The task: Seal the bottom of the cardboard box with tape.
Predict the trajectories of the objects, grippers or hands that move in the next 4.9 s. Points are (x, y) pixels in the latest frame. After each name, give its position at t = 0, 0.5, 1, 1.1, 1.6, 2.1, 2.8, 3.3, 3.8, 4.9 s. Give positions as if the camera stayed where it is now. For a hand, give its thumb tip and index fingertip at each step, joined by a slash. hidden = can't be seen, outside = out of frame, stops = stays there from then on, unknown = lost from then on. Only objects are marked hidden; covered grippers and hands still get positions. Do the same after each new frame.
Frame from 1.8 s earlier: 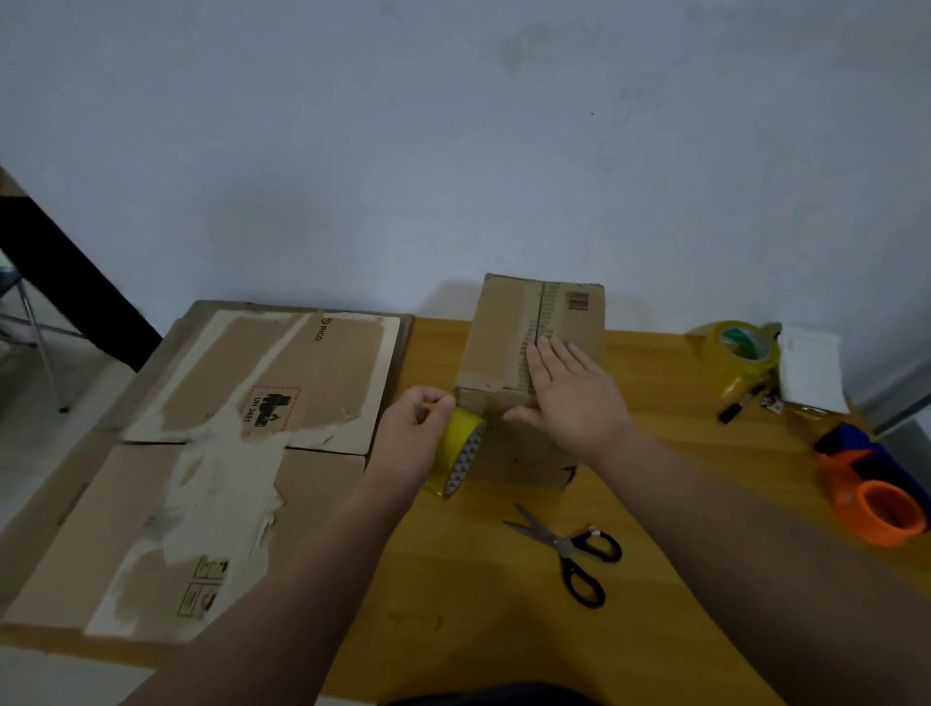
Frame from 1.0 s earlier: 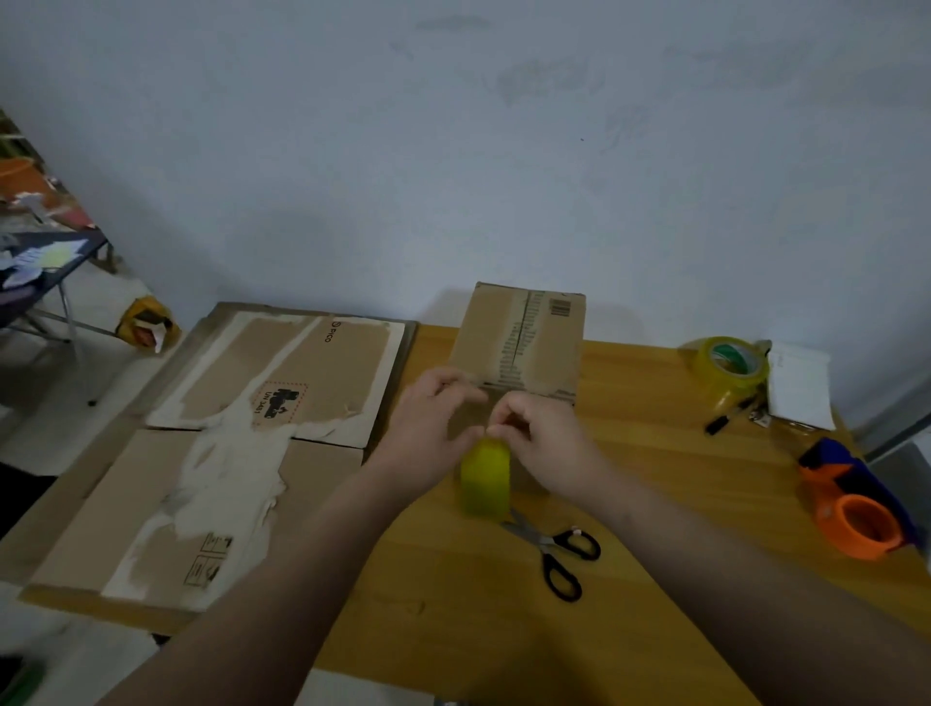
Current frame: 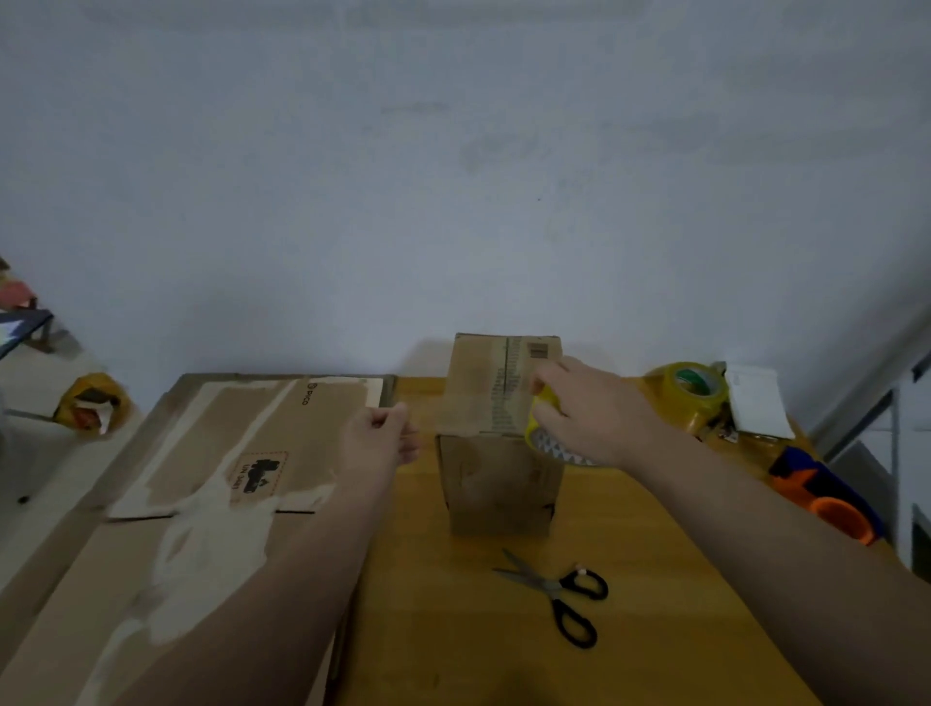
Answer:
small brown cardboard box: (502, 426) (502, 426) (502, 426) (502, 426) (502, 426) (502, 426) (502, 426) (506, 414) (508, 411) (471, 411)
yellowish clear tape roll: (567, 429) (532, 434) (530, 427) (528, 427) (528, 424) (534, 423) (542, 418) (544, 412) (592, 391) (556, 462)
left hand: (397, 404)/(401, 411) (404, 423)/(392, 427) (432, 439)/(435, 464) (435, 438)/(439, 469) (403, 418)/(405, 425) (451, 443)/(446, 407) (473, 437)/(485, 400) (488, 445)/(486, 393) (500, 454)/(481, 388) (481, 457)/(466, 395)
right hand: (532, 390)/(531, 384) (501, 396)/(517, 412) (496, 400)/(514, 416) (496, 400)/(514, 416) (496, 401)/(513, 415) (502, 396)/(516, 411) (504, 390)/(515, 404) (505, 383)/(492, 369) (547, 359)/(585, 369) (504, 412)/(540, 423)

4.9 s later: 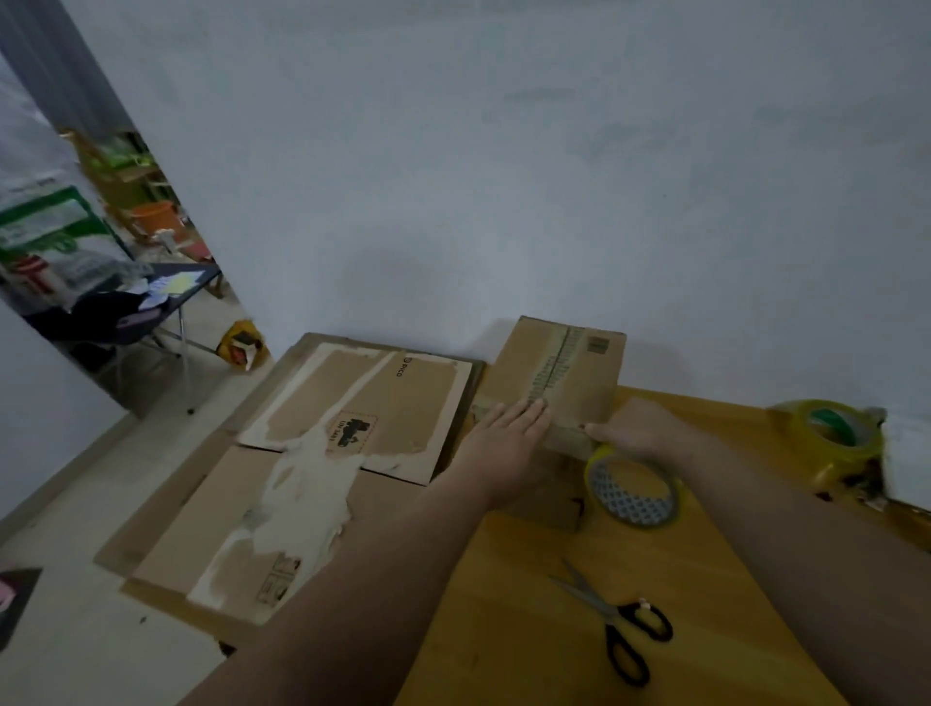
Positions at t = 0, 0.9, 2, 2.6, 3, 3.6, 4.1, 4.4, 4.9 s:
small brown cardboard box: (550, 413) (595, 404) (567, 402) (621, 427) stops
yellowish clear tape roll: (633, 486) (579, 497) (525, 491) (510, 467) (517, 473) (531, 483) (522, 474) (518, 505) (518, 501)
left hand: (551, 463)/(546, 397) (508, 419)/(561, 381) (527, 443)/(507, 443) (521, 420)/(501, 415) (533, 440)/(509, 425) (529, 448)/(517, 442) (530, 455)/(498, 428) (526, 468)/(520, 462) (526, 461)/(522, 463)
right hand: (584, 422)/(620, 442) (588, 441)/(589, 464) (558, 432)/(544, 383) (552, 431)/(562, 389) (550, 427)/(560, 384) (530, 422)/(537, 376) stops

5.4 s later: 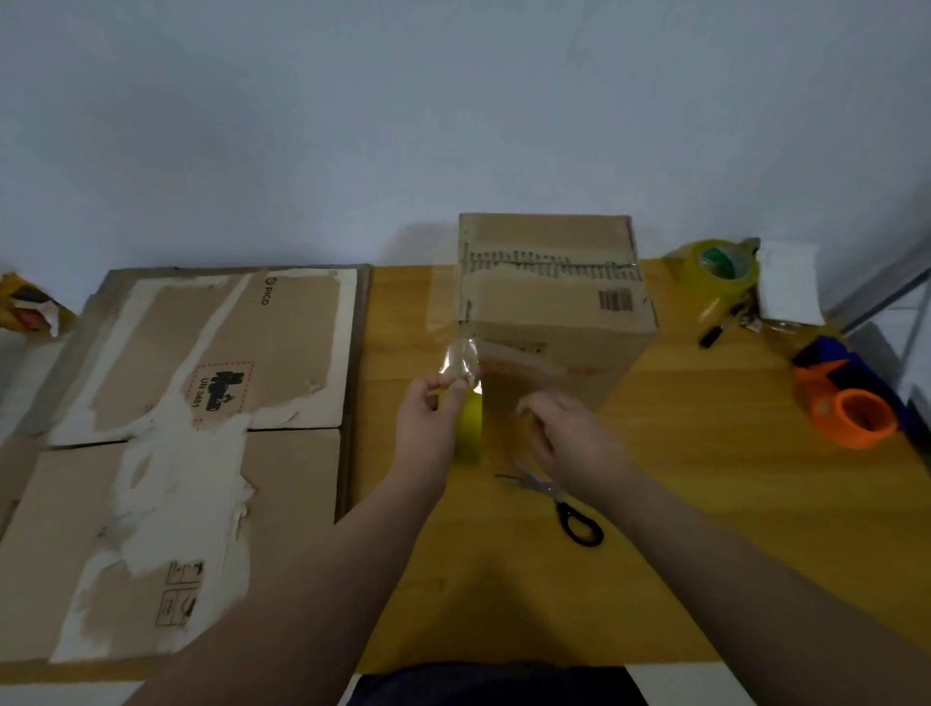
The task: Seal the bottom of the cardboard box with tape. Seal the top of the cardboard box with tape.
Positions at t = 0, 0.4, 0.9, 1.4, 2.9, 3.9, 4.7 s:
yellowish clear tape roll: (461, 425) (469, 421) (456, 432) (448, 441) (446, 507) (404, 414) (400, 394)
black-handled scissors: (559, 496) (566, 494) (561, 403) (502, 387) (563, 487) stops
left hand: (462, 376)/(458, 377) (464, 376)/(455, 377) (454, 381)/(446, 381) (453, 385)/(451, 388) (450, 455)/(447, 459) (398, 373)/(383, 351) (390, 370)/(385, 362)
right hand: (526, 421)/(511, 404) (582, 517)/(575, 472) (569, 435)/(561, 412) (512, 410)/(499, 392) (557, 479)/(558, 469) (410, 340)/(415, 313) (404, 349)/(412, 358)

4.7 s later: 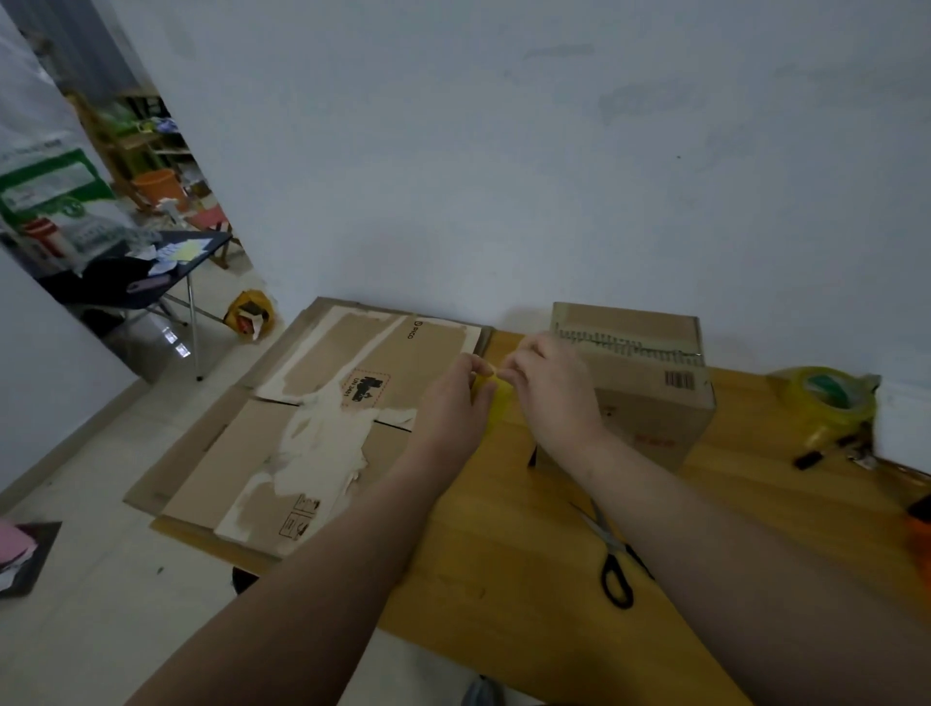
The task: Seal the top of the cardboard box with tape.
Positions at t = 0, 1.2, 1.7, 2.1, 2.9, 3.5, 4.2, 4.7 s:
small brown cardboard box: (623, 390) (585, 365) (583, 360) stops
yellowish clear tape roll: (493, 400) (474, 496) stops
left hand: (491, 375)/(489, 370) (529, 314)/(539, 305) (536, 344)/(542, 340) (516, 364)/(531, 338) (529, 383)/(536, 351) (576, 354)/(581, 338) (572, 375)/(577, 353) (543, 381)/(566, 360)
right hand: (504, 365)/(508, 374) (595, 376)/(576, 367) (650, 373)/(646, 366) (637, 374)/(630, 371) (630, 383)/(628, 338) (616, 358)/(604, 340) (585, 365)/(597, 353) (627, 370)/(608, 334)

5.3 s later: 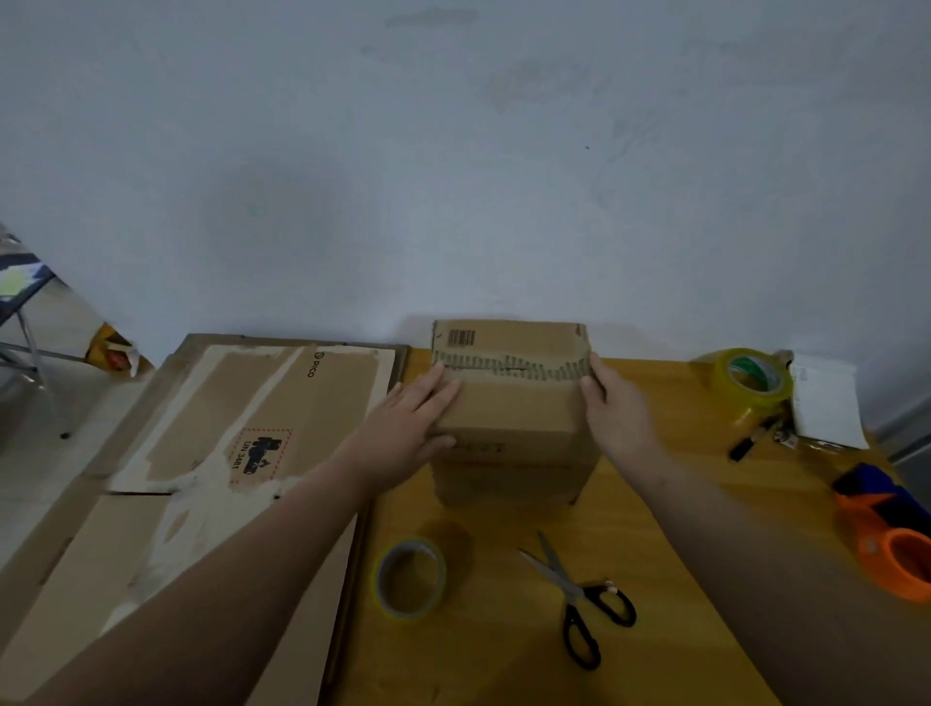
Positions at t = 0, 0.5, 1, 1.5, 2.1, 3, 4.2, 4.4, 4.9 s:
small brown cardboard box: (512, 409) (487, 395) (487, 386) stops
yellowish clear tape roll: (409, 578) (409, 578) (414, 582) (446, 538) (446, 513) (521, 433) (484, 402) stops
left hand: (463, 433)/(458, 369) (492, 440)/(487, 424) (461, 533)/(450, 484) (441, 527)/(414, 484) (419, 503)/(412, 495) (376, 388)/(382, 401) (410, 420)/(387, 435) (369, 389)/(385, 390) (408, 419)/(407, 371)
right hand: (584, 373)/(593, 346) (512, 405)/(550, 365) (551, 411)/(575, 380) (451, 568)/(464, 534) (415, 524)/(441, 526) (480, 435)/(503, 378) (433, 408)/(444, 352) stops

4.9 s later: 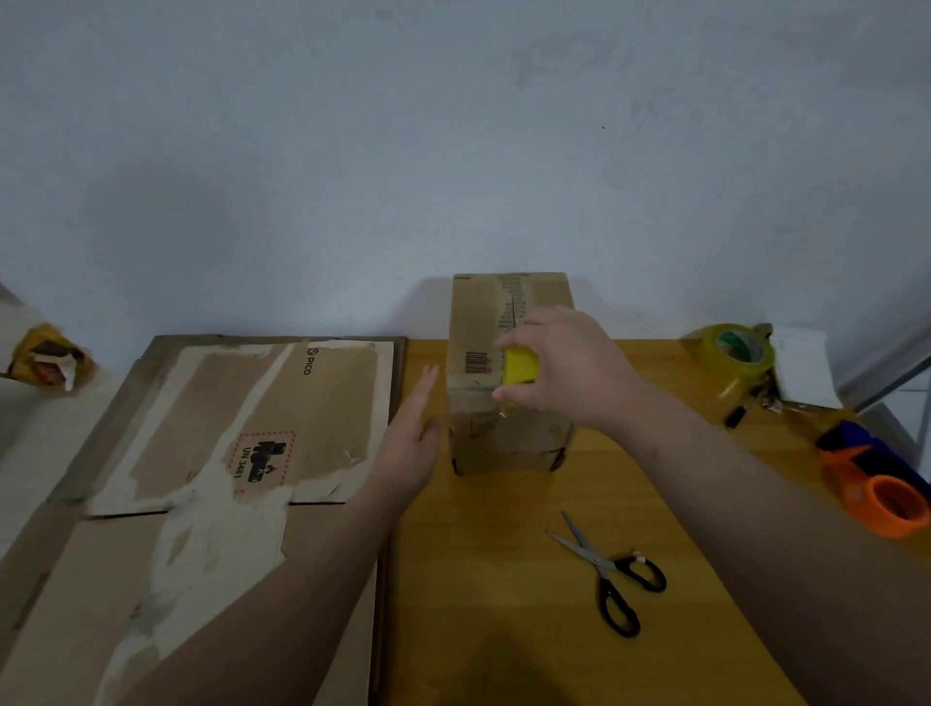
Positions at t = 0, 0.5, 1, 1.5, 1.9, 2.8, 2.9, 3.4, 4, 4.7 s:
small brown cardboard box: (511, 371) (511, 371) (510, 369) (510, 368) (516, 369) (523, 361) (525, 359) (567, 348) (634, 363) (620, 355)
yellowish clear tape roll: (532, 378) (532, 377) (538, 371) (577, 334) (660, 389) (652, 413) (635, 432) (594, 467) (564, 441) (536, 458)
left hand: (446, 408)/(439, 358) (469, 399)/(477, 351) (470, 428)/(478, 370) (486, 414)/(476, 362) (491, 409)/(478, 358) (543, 412)/(548, 350) (520, 423)/(531, 365) (585, 378)/(570, 349) (575, 408)/(534, 399) (534, 422)/(504, 412)
right hand: (485, 388)/(486, 332) (482, 383)/(484, 331) (514, 340)/(494, 312) (536, 293)/(584, 320) (590, 359)/(659, 365) (584, 368)/(640, 399) (591, 371)/(641, 411) (589, 419)/(583, 428) (584, 382)/(559, 339) (538, 370)/(537, 319)

